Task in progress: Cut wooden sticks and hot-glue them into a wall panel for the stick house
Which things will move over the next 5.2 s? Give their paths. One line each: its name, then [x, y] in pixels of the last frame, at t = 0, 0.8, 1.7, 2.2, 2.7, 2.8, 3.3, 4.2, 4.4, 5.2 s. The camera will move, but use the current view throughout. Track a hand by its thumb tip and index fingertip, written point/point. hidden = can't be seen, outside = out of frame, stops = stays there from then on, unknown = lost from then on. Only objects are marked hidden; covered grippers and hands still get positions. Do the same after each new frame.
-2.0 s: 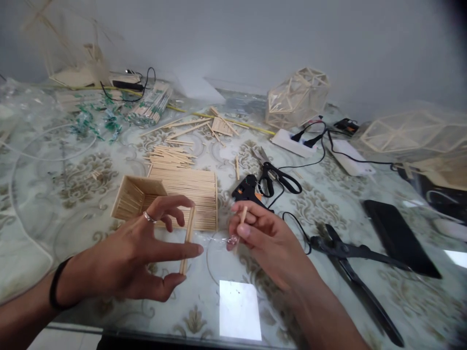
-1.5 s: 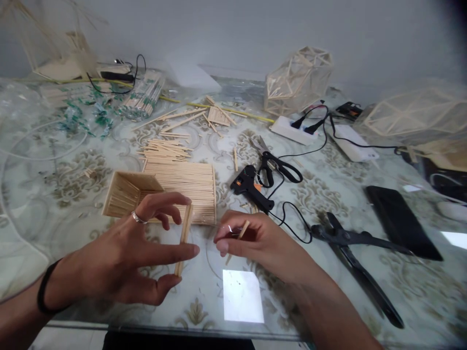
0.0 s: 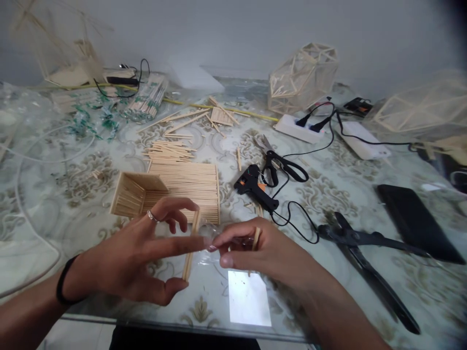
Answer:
glued strip of wooden sticks: [192, 245] [182, 245] [198, 266] [195, 252] [185, 240] [186, 241] [193, 250] [186, 247] [188, 268] [182, 256]
short wooden stick: [256, 238] [261, 232] [244, 232] [232, 241] [244, 235] [256, 223] [224, 244] [239, 208] [236, 214] [201, 255]
left hand: [184, 273]/[205, 246] [178, 270]/[179, 241] [182, 287]/[189, 262] [186, 274]/[190, 250] [184, 266]/[183, 242] [184, 265]/[182, 240] [188, 272]/[190, 245] [179, 268]/[190, 241] [183, 284]/[201, 249] [201, 288]/[213, 219]
right hand: [213, 268]/[208, 252] [228, 250]/[243, 260] [205, 238]/[218, 251] [194, 249]/[206, 259] [206, 241]/[217, 254] [213, 230]/[220, 242] [199, 251]/[208, 262] [229, 216]/[223, 197] [225, 217]/[228, 211] [190, 248]/[211, 268]

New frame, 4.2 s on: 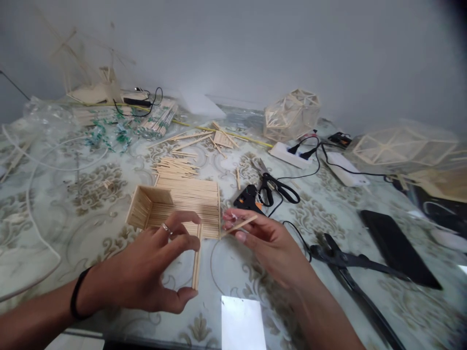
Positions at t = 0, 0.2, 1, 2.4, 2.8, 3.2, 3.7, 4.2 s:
glued strip of wooden sticks: [197, 257] [195, 278] [195, 264] stops
short wooden stick: [242, 224] [239, 229] [206, 266] [203, 260] [206, 266] [203, 259] [202, 256] [204, 274]
left hand: [184, 279]/[197, 253] [185, 297]/[205, 262] [204, 301]/[218, 233] [194, 278]/[210, 224] [198, 289]/[213, 233] [194, 278]/[208, 226] [194, 271]/[204, 224] [191, 288]/[216, 240]
right hand: [233, 231]/[227, 213] [229, 231]/[231, 227] [198, 259]/[215, 280] [193, 283]/[206, 285] [195, 283]/[208, 294] [195, 273]/[207, 287] [204, 267]/[216, 287] [206, 287]/[217, 302]

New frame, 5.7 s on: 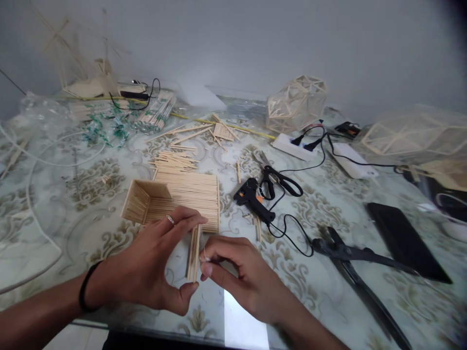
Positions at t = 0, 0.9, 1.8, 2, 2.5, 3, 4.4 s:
short wooden stick: [196, 254] [202, 269] [196, 266] [196, 265] [190, 268] [200, 252] hidden
black hot glue gun: [253, 200] [253, 200] [253, 200] [253, 200] [253, 200] [253, 200] [298, 206]
left hand: [187, 275]/[209, 218] [190, 289]/[218, 231] [177, 285]/[205, 232] [175, 285]/[204, 233] [177, 293]/[194, 239] [193, 277]/[208, 225] [198, 283]/[186, 237]
right hand: [198, 269]/[206, 284] [208, 241]/[211, 264] [223, 229]/[233, 235] [234, 221]/[244, 228] [307, 187]/[328, 192] [236, 220]/[231, 226] [269, 209]/[265, 203]

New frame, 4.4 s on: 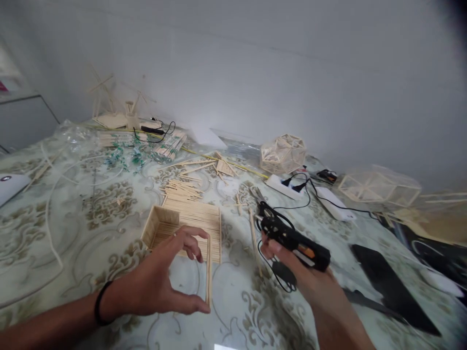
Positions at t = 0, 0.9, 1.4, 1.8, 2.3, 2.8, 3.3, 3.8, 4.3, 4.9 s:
glued strip of wooden sticks: [209, 272] [209, 263] [209, 265] [211, 267] [212, 273] [214, 279] [215, 283] [215, 285] [206, 281] [202, 295]
black hot glue gun: [293, 242] [253, 290] [252, 291] [255, 287] [255, 280] [259, 272] [261, 267] [261, 263] [268, 230] [269, 238]
left hand: [207, 311]/[198, 262] [210, 309]/[194, 261] [209, 314]/[195, 265] [211, 318]/[196, 271] [208, 312]/[192, 279] [207, 321]/[192, 286] [208, 327]/[191, 290] [207, 334]/[191, 291] [201, 327]/[185, 286] outside/[184, 292]
right hand: [268, 242]/[265, 236] [237, 330]/[228, 303] [235, 326]/[226, 301] [235, 313]/[226, 278] [235, 301]/[227, 268] [236, 287]/[230, 258] [235, 278]/[230, 256] [234, 271]/[230, 258] [269, 242]/[274, 237] [185, 192]/[188, 185]

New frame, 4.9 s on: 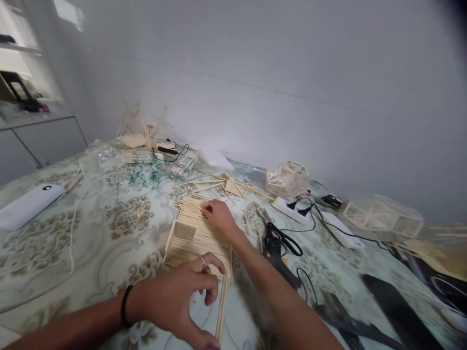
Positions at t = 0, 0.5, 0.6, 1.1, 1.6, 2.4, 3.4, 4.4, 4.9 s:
glued strip of wooden sticks: [221, 308] [219, 270] [218, 269] [223, 274] [225, 275] [233, 323] [228, 321] [224, 282] [225, 278]
short wooden stick: hidden [252, 235] [266, 279] [244, 276] [243, 279] [238, 275] [245, 296] [242, 271] [233, 280]
left hand: outside/[202, 305] [212, 299]/[205, 276] [210, 295]/[206, 275] [226, 312]/[213, 277] [229, 313]/[215, 276] outside/[224, 313] outside/[219, 304] [223, 327]/[217, 275] [227, 318]/[214, 275]
right hand: [198, 208]/[200, 202] [251, 231]/[239, 224] [253, 250]/[241, 249] [232, 310]/[234, 297] [238, 299]/[239, 296] [235, 262]/[240, 260] [254, 326]/[226, 254] [233, 310]/[240, 240] [222, 314]/[237, 242]

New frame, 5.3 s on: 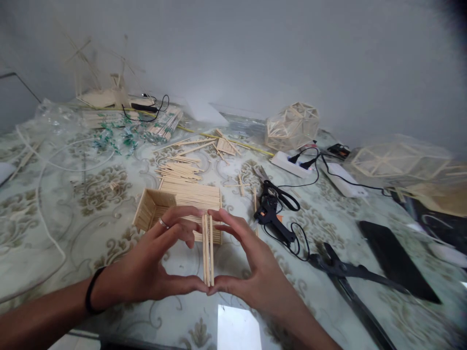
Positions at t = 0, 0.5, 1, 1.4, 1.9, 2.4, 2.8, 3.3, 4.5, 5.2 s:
short wooden stick: [211, 250] [211, 252] [209, 253] [208, 254] [210, 252] [210, 255] [206, 254] [205, 259] stops
left hand: [208, 291]/[195, 253] [207, 291]/[195, 257] [205, 294]/[202, 247] [201, 293]/[203, 248] [206, 295]/[210, 238] [199, 294]/[210, 243] [192, 289]/[211, 244] [199, 296]/[209, 242] [198, 293]/[190, 259] [199, 296]/[184, 256]
right hand: [202, 284]/[216, 209] [201, 292]/[219, 210] [201, 294]/[219, 210] [202, 298]/[219, 215] [204, 298]/[223, 215] [203, 299]/[221, 218] [199, 298]/[218, 217] [198, 298]/[221, 218] [202, 297]/[226, 223] [203, 302]/[231, 229]

